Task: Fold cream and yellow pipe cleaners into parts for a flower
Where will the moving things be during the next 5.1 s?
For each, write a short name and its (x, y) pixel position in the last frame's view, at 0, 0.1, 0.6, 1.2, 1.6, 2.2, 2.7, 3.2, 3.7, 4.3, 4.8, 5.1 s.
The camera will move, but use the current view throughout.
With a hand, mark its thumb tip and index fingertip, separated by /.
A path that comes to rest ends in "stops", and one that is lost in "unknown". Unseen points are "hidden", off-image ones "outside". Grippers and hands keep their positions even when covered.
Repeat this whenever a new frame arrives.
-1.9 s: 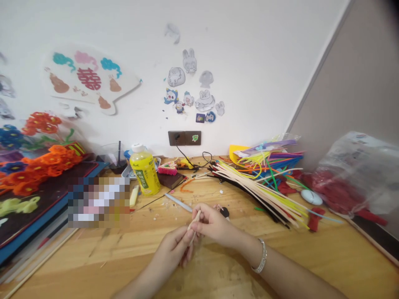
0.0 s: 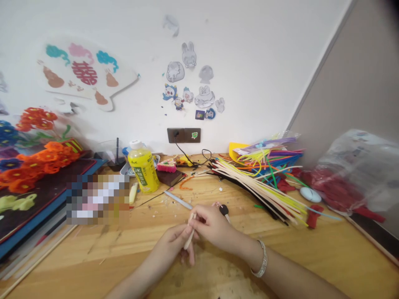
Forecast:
cream pipe cleaner: (190, 232) (191, 229) (195, 226) (196, 224) (198, 227) (195, 227) (191, 224) (192, 217) (192, 217) (193, 213) (193, 214) (191, 219)
left hand: (196, 225)/(198, 240) (196, 227)/(199, 238) (198, 243)/(205, 237) (197, 237)/(206, 234) (199, 241)/(195, 259) (197, 232)/(198, 247) (195, 229)/(199, 242) (192, 224)/(190, 241) (183, 236)/(188, 238) (193, 225)/(192, 239) (192, 223)/(191, 238) (193, 224)/(188, 240)
right hand: (190, 222)/(193, 227) (190, 220)/(193, 225) (192, 221)/(196, 223) (191, 219)/(196, 219) (198, 223)/(196, 222) (198, 226)/(193, 227) (190, 218)/(193, 224) (187, 219)/(191, 231) (185, 223)/(185, 226) (187, 219)/(187, 222) (191, 215)/(191, 223) (192, 218)/(191, 225)

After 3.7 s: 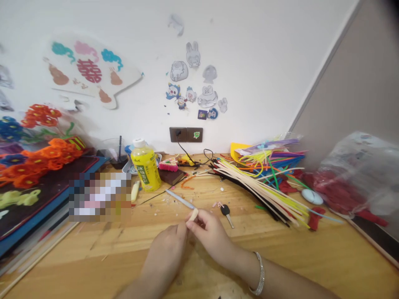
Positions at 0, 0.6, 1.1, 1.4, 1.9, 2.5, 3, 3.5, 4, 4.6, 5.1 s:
cream pipe cleaner: (193, 216) (194, 213) (195, 214) (192, 218) (186, 229) (189, 230) (189, 221) (192, 223) (191, 223) (191, 223) (193, 219)
left hand: (184, 235)/(189, 237) (194, 224)/(193, 238) (194, 222)/(192, 237) (194, 223)/(189, 239) (192, 224)/(190, 237) (194, 222)/(189, 236) (195, 222)/(191, 237) (195, 227)/(196, 238) (192, 228)/(192, 239) (191, 228)/(191, 239) (194, 222)/(194, 238)
right hand: (187, 221)/(187, 225) (188, 218)/(188, 221) (192, 214)/(192, 222) (193, 217)/(192, 224) (189, 229)/(190, 230) (190, 228)/(190, 227) (192, 224)/(185, 221) (193, 224)/(190, 223) (192, 222)/(191, 227) (193, 220)/(192, 227) (194, 219)/(194, 225)

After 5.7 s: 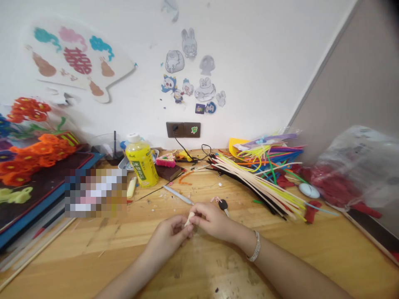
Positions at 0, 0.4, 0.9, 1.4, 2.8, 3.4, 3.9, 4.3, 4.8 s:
cream pipe cleaner: (190, 218) (190, 217) (186, 214) (180, 209) (178, 212) stops
cream pipe cleaner: hidden hidden hidden hidden (181, 205) (184, 227) (200, 253) (195, 246) (189, 249)
left hand: (195, 225)/(191, 235) (189, 219)/(187, 233) (186, 219)/(184, 235) (179, 213)/(175, 221) (157, 199)/(163, 199) (161, 198)/(164, 211) (194, 220)/(198, 227) (189, 216)/(193, 223) (190, 219)/(197, 225)
right hand: (190, 220)/(191, 223) (191, 216)/(193, 220) (210, 188)/(209, 190) (248, 171)/(244, 173) (195, 207)/(188, 206) (220, 184)/(216, 183) (194, 208)/(187, 196) (192, 204)/(192, 206) (189, 203)/(191, 212)

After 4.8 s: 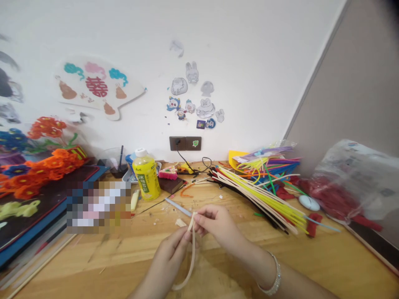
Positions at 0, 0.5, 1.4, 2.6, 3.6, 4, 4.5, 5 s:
cream pipe cleaner: (192, 262) (202, 270) (197, 271) (194, 268) (197, 228) (202, 215) (207, 215) (208, 214)
left hand: (193, 231)/(199, 238) (198, 238)/(204, 242) (201, 239)/(199, 256) (202, 251)/(197, 280) (192, 240)/(187, 264) (185, 228)/(183, 253) (191, 237)/(194, 257) (192, 234)/(195, 252)
right hand: (192, 215)/(193, 224) (190, 219)/(191, 225) (189, 222)/(192, 228) (196, 234)/(195, 236) (206, 202)/(212, 210) (218, 191)/(221, 202) (225, 186)/(227, 195) (227, 185)/(228, 193)

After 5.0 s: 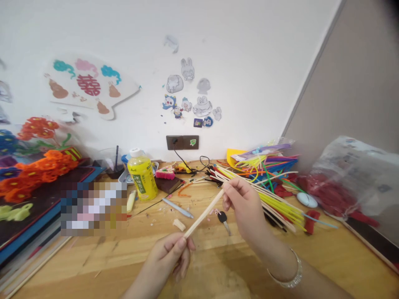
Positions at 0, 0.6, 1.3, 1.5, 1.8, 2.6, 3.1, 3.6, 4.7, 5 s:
cream pipe cleaner: (204, 214) (205, 213) (205, 212) (204, 211) (205, 210) (206, 212) (204, 211) (202, 218) (202, 206) (202, 203)
left hand: (189, 235)/(192, 253) (189, 235)/(193, 251) (186, 231)/(192, 239) (186, 229)/(183, 238) (186, 230)/(183, 242) (186, 231)/(181, 245) (184, 229)/(181, 240) (187, 227)/(182, 238) (185, 225)/(181, 234) (184, 225)/(180, 235)
right hand: (223, 184)/(225, 193) (224, 184)/(227, 193) (224, 184)/(226, 192) (225, 184)/(226, 192) (225, 183)/(227, 192) (224, 182)/(225, 190) (217, 188)/(212, 191) (212, 197)/(209, 216) (208, 195)/(205, 201) (214, 188)/(209, 191)

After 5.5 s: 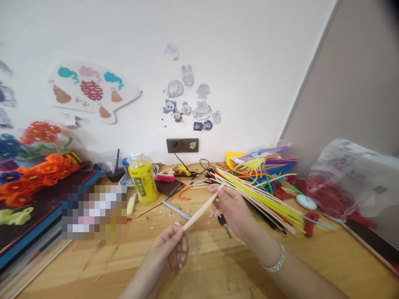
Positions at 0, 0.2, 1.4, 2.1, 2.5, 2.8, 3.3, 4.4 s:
cream pipe cleaner: (203, 208) (203, 217) (192, 244) (192, 242) (191, 239) (189, 241) (188, 238) (192, 226)
left hand: (187, 229)/(182, 240) (187, 229)/(182, 241) (196, 246)/(194, 248) (192, 240)/(189, 249) (183, 245)/(186, 253) (182, 245)/(187, 255) (188, 240)/(190, 252) (181, 232)/(177, 257)
right hand: (218, 190)/(211, 194) (216, 194)/(211, 204) (193, 248)/(196, 252) (194, 241)/(196, 244) (192, 243)/(196, 239) (189, 243)/(196, 243) (191, 242)/(192, 243) (208, 215)/(213, 224)

